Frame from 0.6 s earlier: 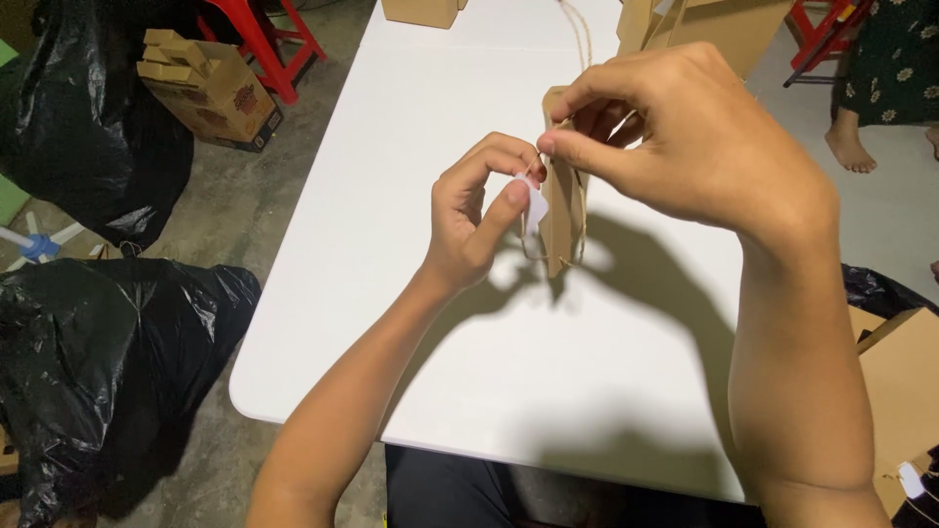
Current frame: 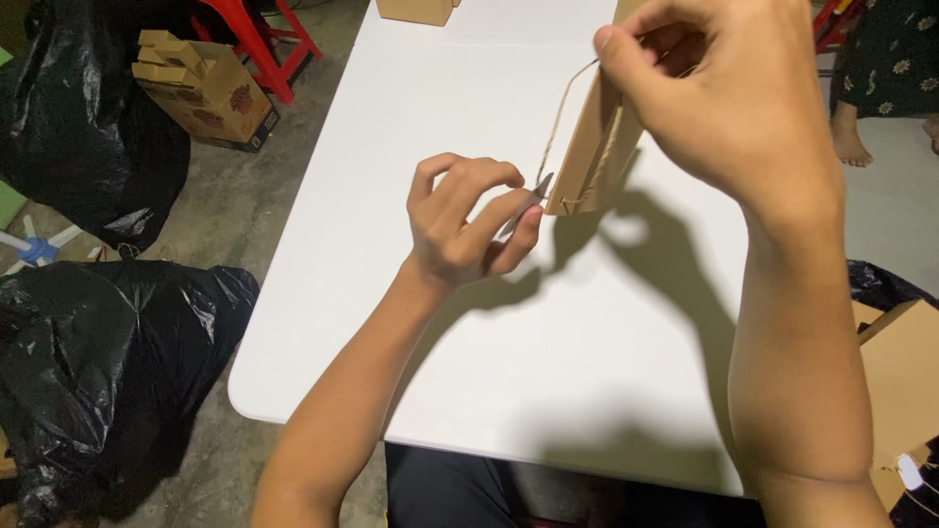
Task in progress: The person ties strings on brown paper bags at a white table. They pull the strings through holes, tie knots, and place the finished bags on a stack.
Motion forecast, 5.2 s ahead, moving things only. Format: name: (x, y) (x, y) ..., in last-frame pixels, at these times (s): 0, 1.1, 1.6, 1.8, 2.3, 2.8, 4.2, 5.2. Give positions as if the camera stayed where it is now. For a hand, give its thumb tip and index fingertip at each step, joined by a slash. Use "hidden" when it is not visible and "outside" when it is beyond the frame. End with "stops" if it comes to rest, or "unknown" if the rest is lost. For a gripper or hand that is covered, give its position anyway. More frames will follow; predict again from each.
brown paper bag with string and white tag: (590, 147) (546, 188) (546, 172) (555, 183) (559, 212) (559, 204) (524, 157) outside
left hand: (526, 201)/(519, 203) (535, 167)/(514, 156) (516, 157)/(482, 171) (529, 169)/(503, 158) (553, 213)/(543, 147) (537, 187)/(519, 150) (488, 198)/(473, 176) (588, 290)/(540, 269)
right hand: (615, 29)/(618, 68) (563, 140)/(562, 104) (686, 45)/(687, 54) (619, 135)/(626, 166) (586, 229)/(589, 196) (700, 24)/(735, 89) (663, 354)/outside outside

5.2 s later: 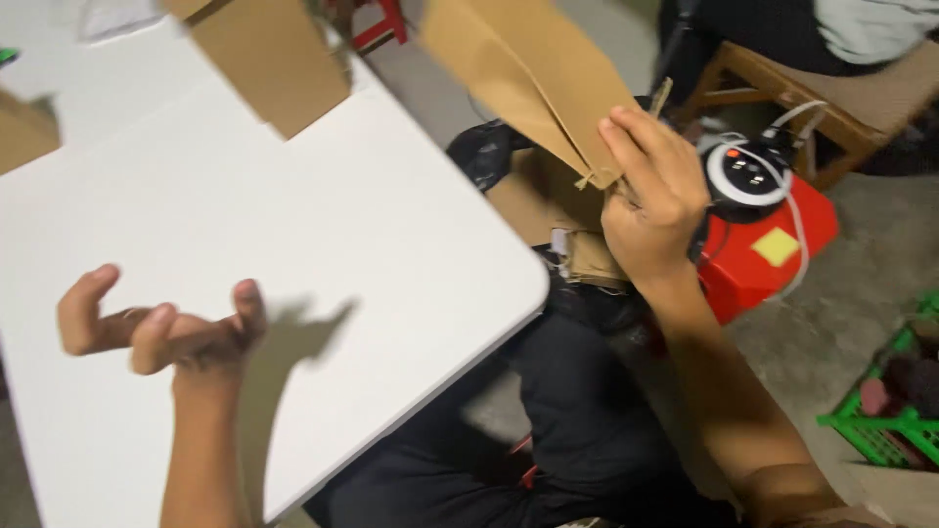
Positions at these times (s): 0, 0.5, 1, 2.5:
brown paper bag with string and white tag: (531, 76) (572, 172) stops
brown paper bag with string and white tag: (271, 59) (271, 59) (271, 59) (184, 153)
left hand: (236, 289)/(163, 309) (199, 241)/(129, 244) (245, 236)/(181, 229) (223, 231)/(146, 196)
right hand: (647, 155)/(604, 126) (618, 256)/(592, 224) (677, 184)/(711, 155) (223, 204)/(206, 128)

